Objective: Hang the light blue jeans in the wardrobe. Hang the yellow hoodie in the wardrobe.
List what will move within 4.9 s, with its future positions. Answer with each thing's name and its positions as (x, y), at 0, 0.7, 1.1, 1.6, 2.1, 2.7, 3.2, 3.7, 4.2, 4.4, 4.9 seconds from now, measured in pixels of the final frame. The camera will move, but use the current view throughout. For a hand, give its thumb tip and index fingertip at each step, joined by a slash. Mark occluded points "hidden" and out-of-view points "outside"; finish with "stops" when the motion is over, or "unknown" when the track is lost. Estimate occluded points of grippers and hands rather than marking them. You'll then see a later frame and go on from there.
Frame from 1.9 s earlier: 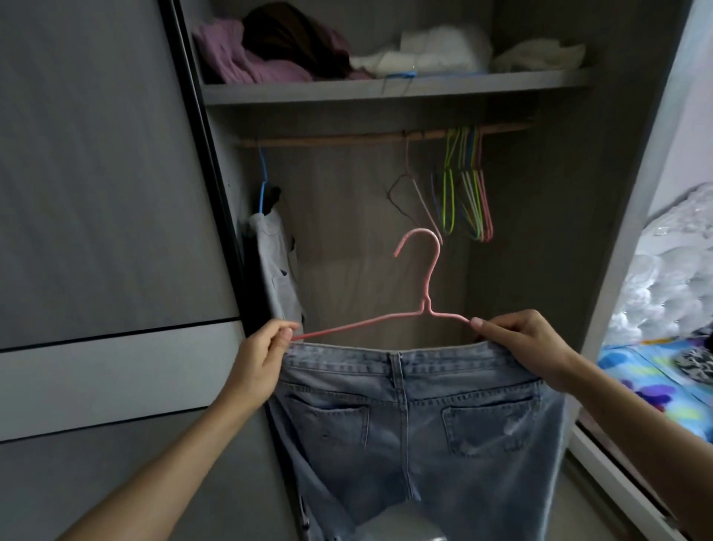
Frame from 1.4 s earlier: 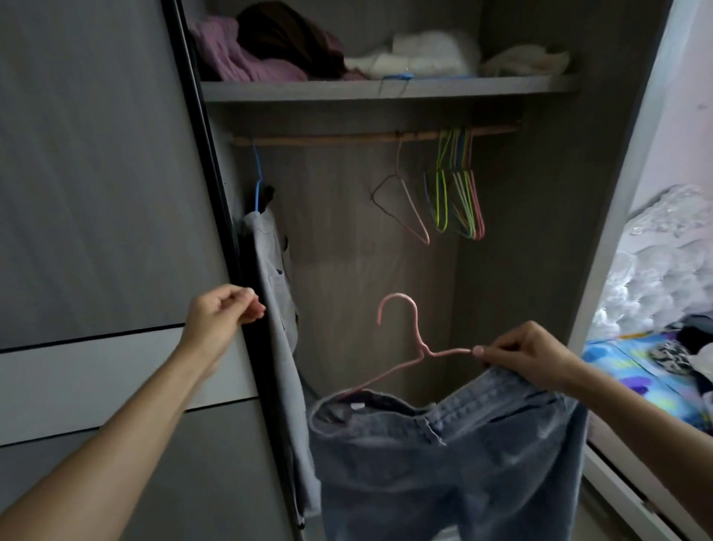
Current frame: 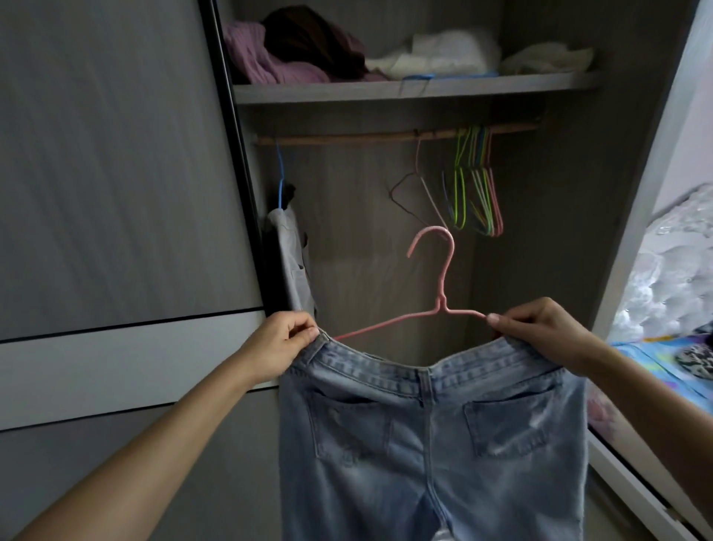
light blue jeans: (432, 444) (386, 422) (433, 339) (368, 252) (308, 273) (299, 314) hidden hidden hidden hidden hidden
pink hanger: (441, 310) (391, 298) (406, 229) (341, 156) (290, 169) (293, 184) hidden hidden hidden hidden hidden
left hand: (319, 329)/(317, 344) (292, 290)/(279, 322) (321, 260)/(323, 257) (306, 233)/(303, 238) (259, 235)/(258, 237) (349, 266)/(346, 270) (657, 362)/(646, 361) outside outside outside outside
right hand: (488, 319)/(495, 344) (452, 322)/(457, 338) (463, 258)/(458, 272) (356, 189)/(351, 193) (304, 201)/(304, 197) (417, 244)/(415, 249) outside outside outside outside outside

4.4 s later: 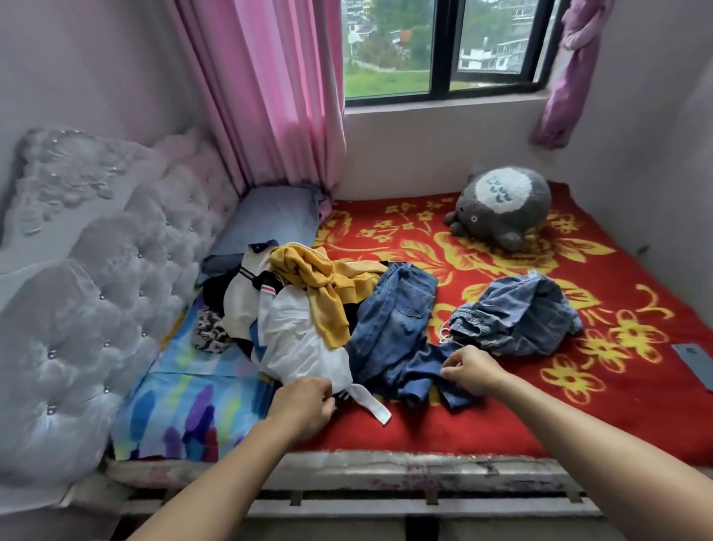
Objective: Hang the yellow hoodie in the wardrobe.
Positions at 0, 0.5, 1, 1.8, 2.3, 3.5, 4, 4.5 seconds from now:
yellow hoodie: (323, 283) (323, 283) (321, 277) (366, 311) (364, 319) (392, 344) (411, 325) (402, 237)
left hand: (333, 394)/(329, 397) (332, 338)/(330, 344) (301, 342)/(302, 348) (335, 316)/(338, 320) (334, 365)/(340, 364) (377, 342)/(378, 344) (402, 335)/(401, 336) (352, 184)/(352, 183)
right hand: (439, 374)/(442, 379) (396, 317)/(396, 323) (332, 286)/(346, 273) (414, 362)/(414, 366) (373, 335)/(368, 332) (430, 390)/(429, 379) (465, 321)/(457, 319) (444, 199)/(440, 202)

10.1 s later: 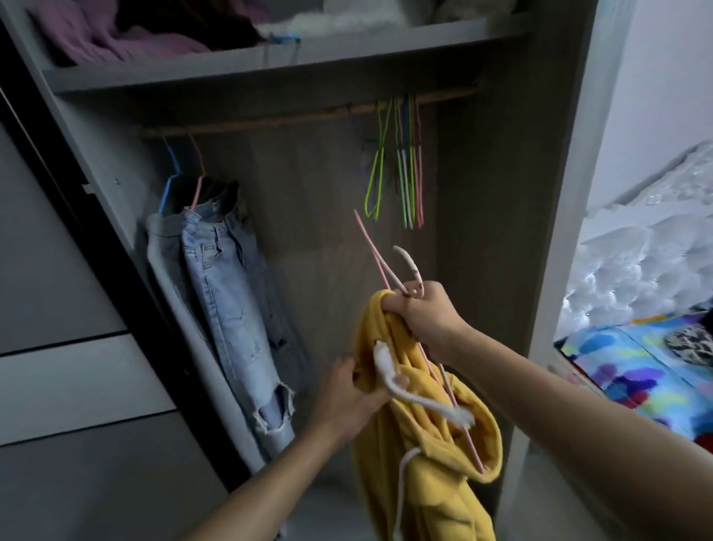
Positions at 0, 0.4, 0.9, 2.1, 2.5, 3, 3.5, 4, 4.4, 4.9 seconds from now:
pale pink hanger: (414, 318) (455, 312) (457, 363) (369, 358) (387, 313) (365, 309) (339, 279) (308, 302) (321, 296) (304, 300)
yellow hoodie: (423, 435) (408, 413) (322, 431) (342, 383) (310, 350) (287, 383) (297, 394) (310, 405) (347, 410) (323, 406)
left hand: (409, 380)/(382, 372) (368, 332)/(366, 349) (319, 337)/(320, 327) (317, 340)/(315, 345) (253, 233)/(255, 247) (326, 278)/(297, 282) (293, 280)/(265, 296) (270, 328)/(251, 340) (289, 323)/(275, 348) (314, 279)/(310, 303)
right hand: (381, 303)/(396, 310) (421, 296)/(437, 303) (437, 320)/(427, 333) (377, 310)/(359, 322) (409, 268)/(394, 276) (381, 246)/(384, 245) (364, 381)/(382, 417) (445, 309)/(419, 312) (515, 283)/(471, 294) (426, 292)/(404, 319)

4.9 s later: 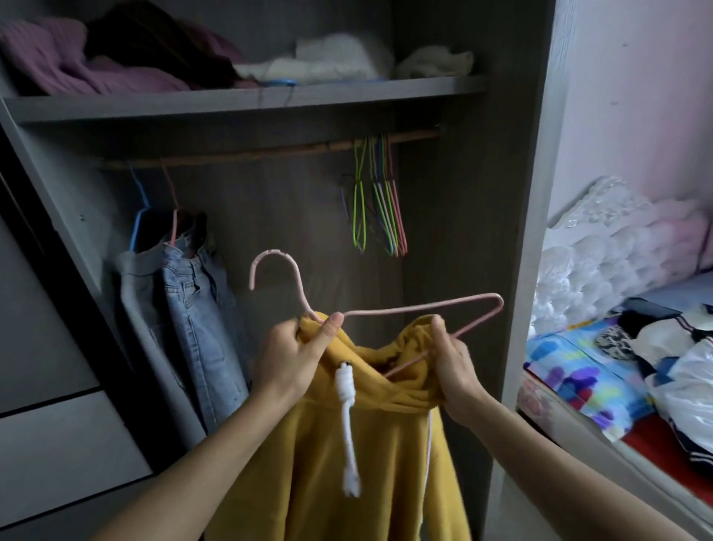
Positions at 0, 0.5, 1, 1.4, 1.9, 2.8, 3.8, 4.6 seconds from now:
pale pink hanger: (323, 332) (283, 346) (296, 365) (268, 355) (279, 390) (338, 326) (383, 336) (299, 302)
yellow hoodie: (351, 441) (350, 437) (350, 445) (314, 445) (284, 468) (343, 439) (394, 450) (278, 418)
left hand: (337, 311)/(327, 335) (287, 327)/(277, 361) (337, 340)/(324, 352) (307, 333)/(289, 360) (309, 372)/(280, 389) (277, 354)/(259, 326) (309, 344)/(299, 357) (234, 286)/(236, 314)
right hand: (435, 315)/(414, 342) (458, 295)/(441, 310) (456, 327)/(460, 330) (439, 327)/(448, 330) (404, 328)/(399, 327) (375, 324)/(373, 335) (367, 309)/(369, 323) (327, 308)/(331, 319)

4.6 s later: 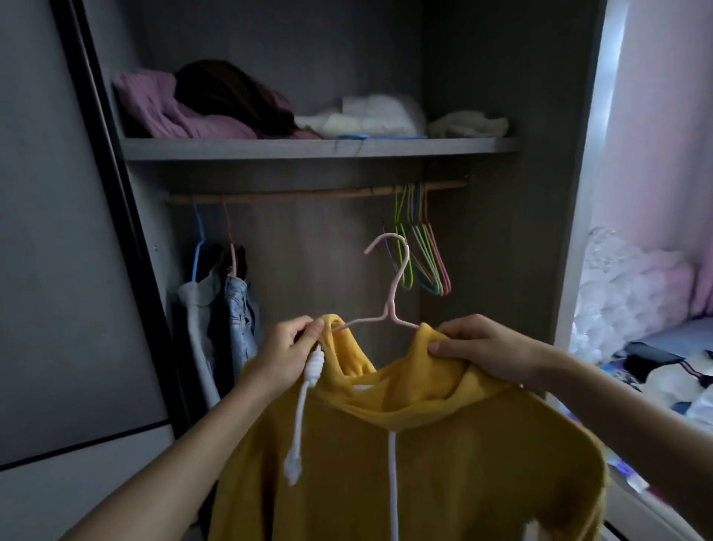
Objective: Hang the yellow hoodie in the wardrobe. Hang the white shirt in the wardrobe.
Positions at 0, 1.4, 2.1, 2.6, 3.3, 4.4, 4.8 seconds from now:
pale pink hanger: (390, 337) (263, 241) hidden hidden hidden hidden hidden
yellow hoodie: (407, 452) (284, 349) (321, 341) hidden hidden hidden hidden
left hand: (324, 319)/(317, 347) (236, 311)/(230, 315) (466, 372)/(460, 375) outside outside outside outside
right hand: (427, 343)/(423, 354) (265, 258)/(270, 266) (542, 388)/(558, 397) outside outside outside outside

